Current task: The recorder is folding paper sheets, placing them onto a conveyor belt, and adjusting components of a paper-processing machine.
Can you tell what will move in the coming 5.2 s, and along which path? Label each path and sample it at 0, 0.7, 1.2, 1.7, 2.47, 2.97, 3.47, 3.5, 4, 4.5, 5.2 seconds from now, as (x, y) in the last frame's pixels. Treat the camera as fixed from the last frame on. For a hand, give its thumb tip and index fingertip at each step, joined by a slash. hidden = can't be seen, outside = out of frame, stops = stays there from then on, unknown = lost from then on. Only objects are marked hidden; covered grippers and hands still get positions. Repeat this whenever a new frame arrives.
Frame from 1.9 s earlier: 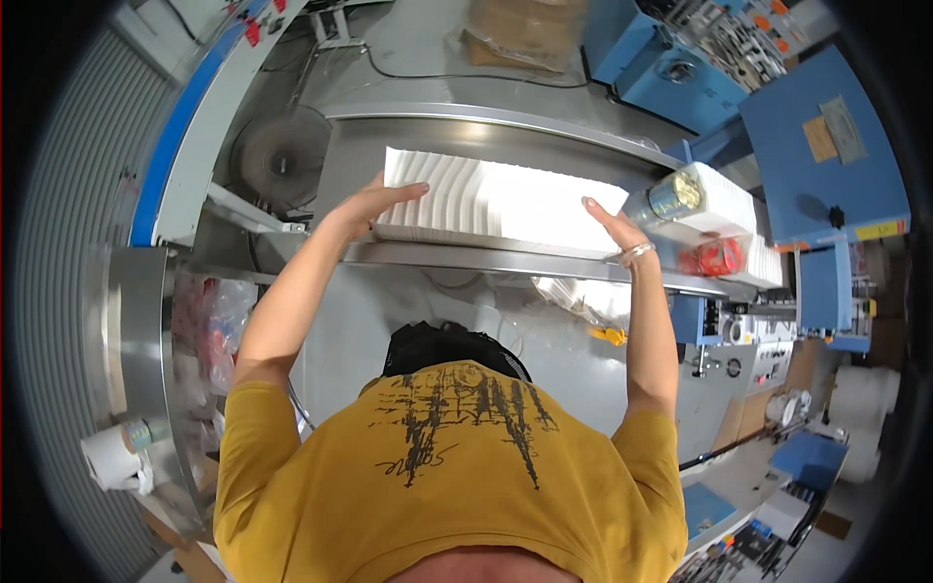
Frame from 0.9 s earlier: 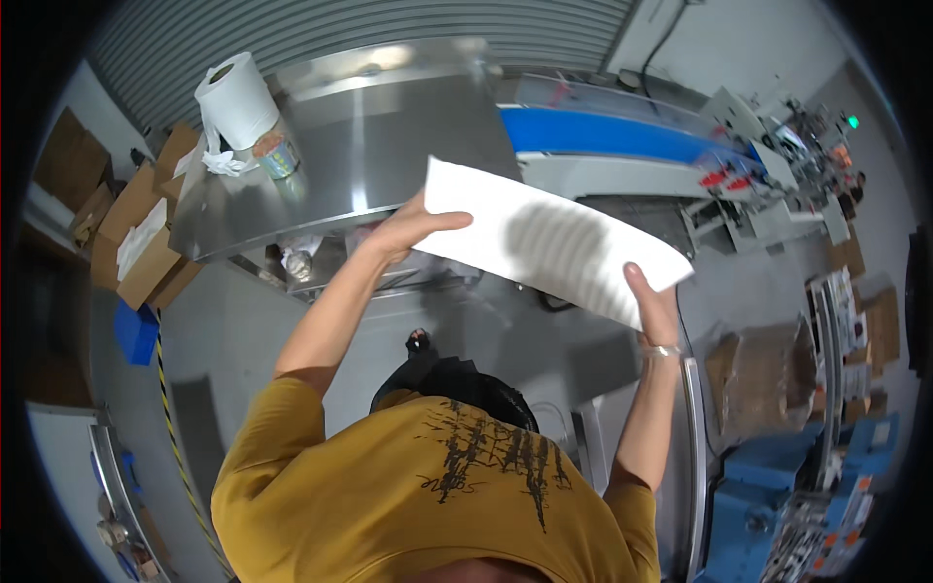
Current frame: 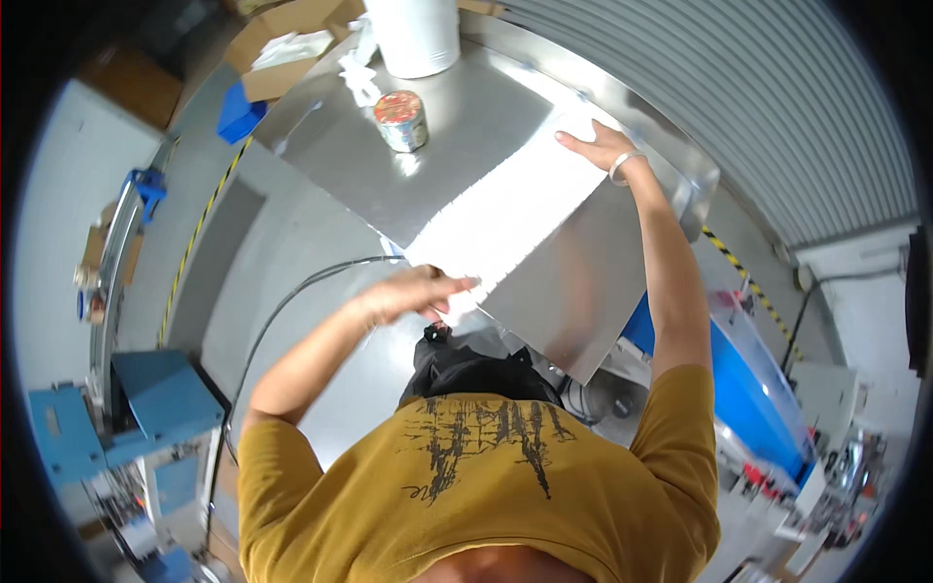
white napkin bundle: hidden hidden hidden hidden (634, 310) (763, 409) (763, 409) (763, 409) (763, 409) (763, 409) hidden
white napkin bundle: hidden hidden hidden hidden hidden (741, 336) (704, 338) (712, 340) (813, 443) stops
white napkin bundle: hidden hidden hidden hidden hidden hidden hidden hidden hidden (663, 314) (769, 413)
left hand: (476, 279)/(459, 293) (585, 342)/(565, 315) (599, 347)/(588, 326) (578, 289)/(594, 263) (568, 279)/(580, 256) (564, 282)/(585, 270) (555, 271)/(573, 255) (554, 271)/(573, 256) (552, 275)/(574, 262) (550, 264)/(565, 247) (539, 256)/(554, 238)
right hand: (555, 138)/(593, 123) (440, 150)/(427, 106) (597, 301)/(609, 261) (597, 283)/(604, 249) (658, 295)/(657, 297) (614, 306)/(628, 270) (697, 328)/(712, 331) (700, 326)/(719, 329) (600, 288)/(614, 257) (671, 309)/(680, 308) (659, 300)/(658, 299)

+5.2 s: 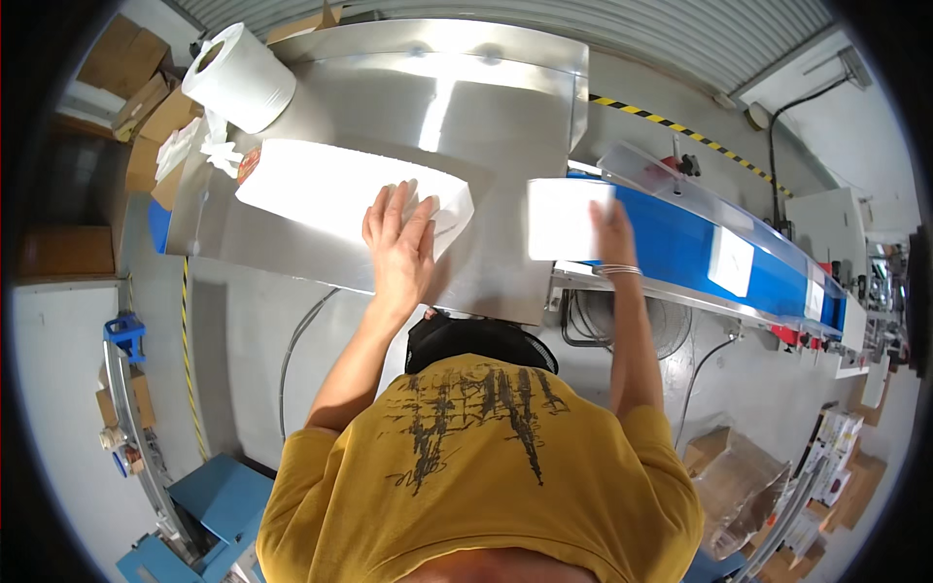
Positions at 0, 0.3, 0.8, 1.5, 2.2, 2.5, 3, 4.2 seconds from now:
white napkin bundle: (569, 220) (815, 287) (815, 287) (815, 287) (815, 287) (815, 287) (815, 287) hidden
white napkin bundle: hidden (463, 212) (592, 213) (705, 254) (766, 283) (802, 285) (802, 285) hidden
white napkin bundle: hidden hidden hidden (461, 218) (655, 244) (740, 257) (761, 267) (761, 267)
white napkin bundle: hidden hidden hidden hidden hidden hidden (518, 218) (742, 267)
left hand: (428, 228)/(431, 205) (429, 236)/(444, 215) (415, 229)/(422, 204) (425, 235)/(433, 211) (380, 222)/(391, 200) (388, 231)/(402, 210) (389, 224)/(391, 196) (388, 221)/(399, 202)
right hand: (588, 207)/(589, 206) (581, 219)/(597, 189) (609, 207)/(618, 212) (480, 221)/(485, 184) (734, 263)/(744, 262) (691, 213)/(703, 201) (547, 203)/(551, 201) (530, 210)/(546, 173)

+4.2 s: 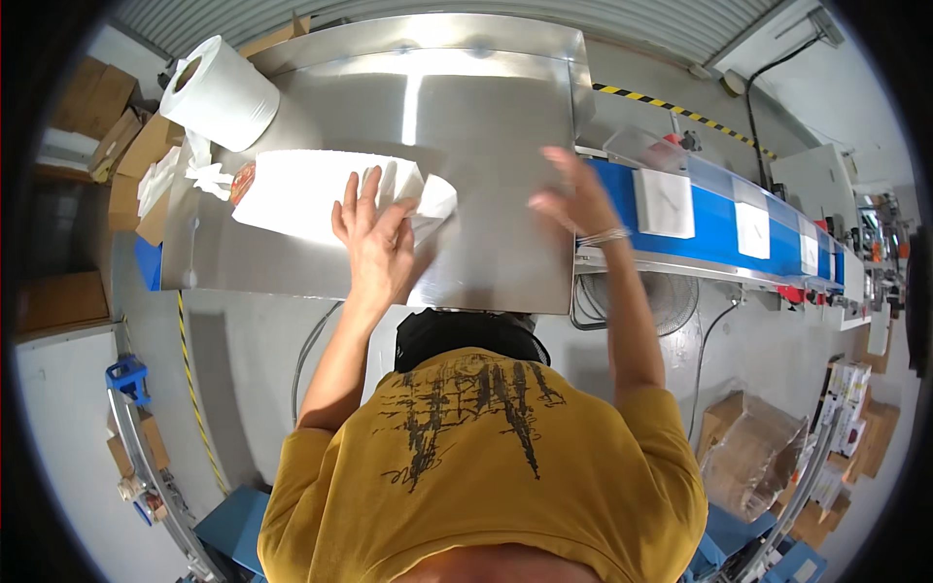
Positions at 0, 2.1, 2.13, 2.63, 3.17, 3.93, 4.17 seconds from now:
white napkin bundle: (434, 201) (766, 241) (766, 241) (766, 241) (766, 241) hidden hidden
white napkin bundle: hidden (579, 188) (595, 186) (783, 241) stops
white napkin bundle: hidden hidden hidden (378, 209) (625, 199) (720, 219) (720, 219)
white napkin bundle: hidden hidden hidden hidden hidden (261, 209) (300, 213)
left hand: (399, 226)/(410, 205) (352, 218)/(354, 193) (354, 217)/(357, 193) (356, 212)/(356, 185) (347, 215)/(350, 189) (351, 217)/(359, 192) (351, 212)/(354, 186)
right hand: (540, 198)/(551, 160) (593, 181)/(603, 185) (616, 182)/(626, 187) (419, 200)/(420, 180) (611, 176)/(635, 161) (399, 202)/(395, 166) (413, 203)/(408, 173)

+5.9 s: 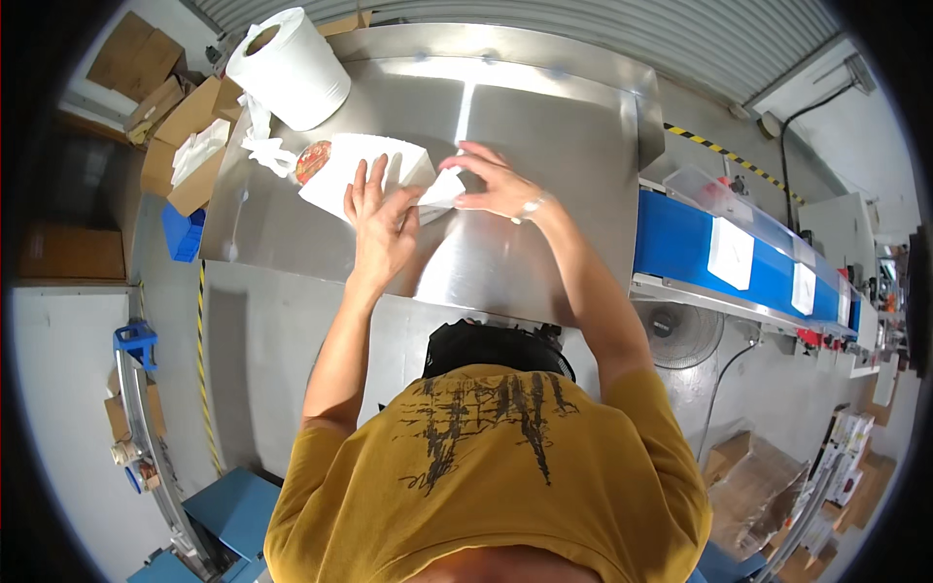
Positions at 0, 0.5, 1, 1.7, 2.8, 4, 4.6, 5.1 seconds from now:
long stack of white folded napkins: (366, 175) (366, 175) (366, 175) (366, 175) (637, 245) (628, 228) (609, 211) (595, 217)
white napkin bundle: (442, 191) (655, 214) (815, 282) (815, 282) (815, 282) hidden hidden hidden
white napkin bundle: hidden hidden (427, 184) (706, 233) (706, 233) (706, 233) hidden hidden
white napkin bundle: hidden hidden hidden hidden (707, 232) (866, 303) stops
white napkin bundle: hidden hidden hidden hidden hidden (683, 248) (810, 285) (810, 285)
white napkin bundle: hidden hidden hidden hidden hidden hidden (601, 234) (705, 241)
left hand: (409, 209)/(416, 190) (388, 192)/(395, 167) (393, 193)/(400, 169) (377, 196)/(386, 172) (547, 253)/(537, 206) (566, 246)/(575, 217) (567, 252)/(578, 227) (553, 243)/(564, 220)
right hand: (466, 201)/(459, 163) (679, 216)/(687, 218) (444, 187)/(440, 155) (578, 184)/(587, 158) (686, 223)/(696, 220) (681, 239)/(682, 234) (595, 251)/(593, 217) (716, 242)/(736, 235)

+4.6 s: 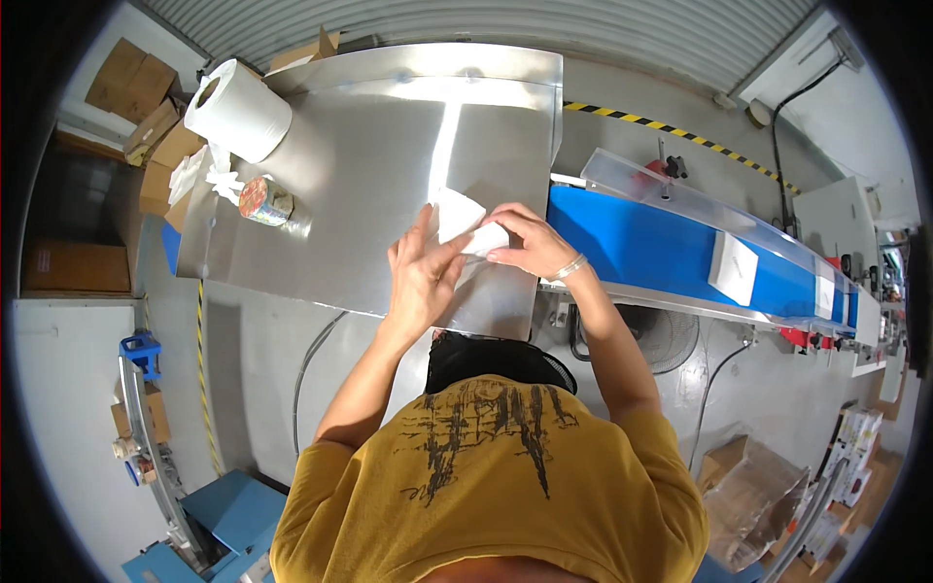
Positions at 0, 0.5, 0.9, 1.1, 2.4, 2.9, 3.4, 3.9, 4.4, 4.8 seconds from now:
long stack of white folded napkins: (455, 217) (454, 225) (445, 211) (446, 210) (583, 272) (690, 244) (765, 275) (765, 275) hidden hidden
white napkin bundle: (487, 239) (647, 238) (650, 239) (650, 239) (650, 239) (650, 239) (650, 239) hidden hidden hidden
white napkin bundle: hidden hidden (475, 231) (489, 245) (815, 289) (815, 289) (815, 289) (815, 289) hidden hidden
left hand: (456, 260)/(462, 235) (442, 253)/(449, 229) (445, 251)/(449, 228) (436, 240)/(414, 207) (572, 254)/(581, 231) (550, 256)/(557, 225) (526, 318)/(539, 305) (534, 399)/(545, 396) (449, 563)/(454, 564) outside
right hand: (497, 256)/(493, 222) (665, 238)/(688, 228) (485, 246)/(478, 214) (515, 246)/(512, 224) (606, 275)/(608, 233) (709, 246)/(720, 246) (646, 357)/(663, 357) (442, 411)/(445, 406) (385, 474)/(384, 471) (359, 487)/(358, 482)

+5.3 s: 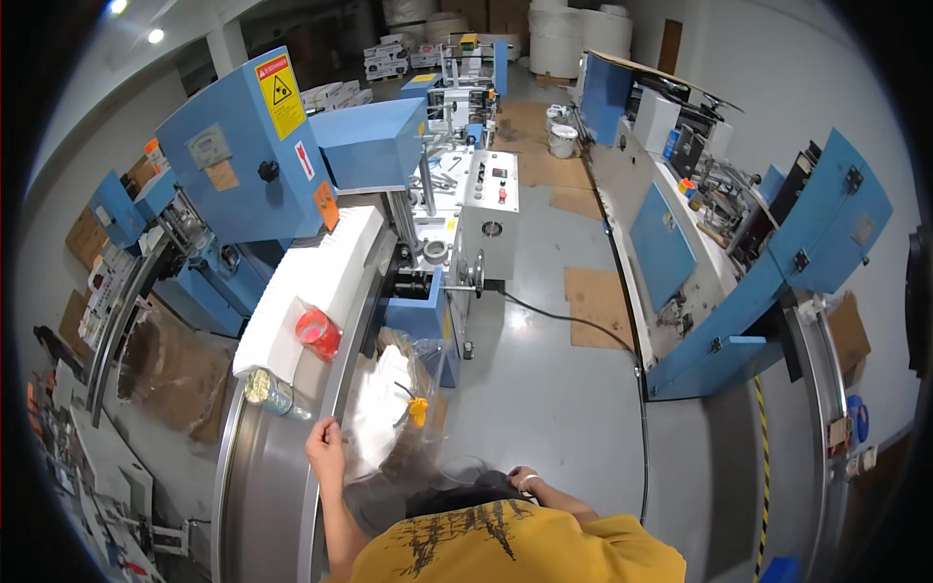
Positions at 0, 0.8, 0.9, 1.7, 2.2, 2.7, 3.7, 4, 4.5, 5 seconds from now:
left hand: (335, 425)/(335, 421) (309, 434)/(310, 444) (310, 437)/(304, 442) (318, 435)/(300, 428) (320, 433)/(299, 427) (320, 433)/(296, 426) (322, 431)/(293, 423) (327, 436)/(296, 431) (293, 430)/(269, 427) (252, 390)/(252, 392)
right hand: (500, 481)/(509, 477) (504, 390)/(508, 392) (496, 383)/(499, 385) (489, 426)/(493, 428) stops

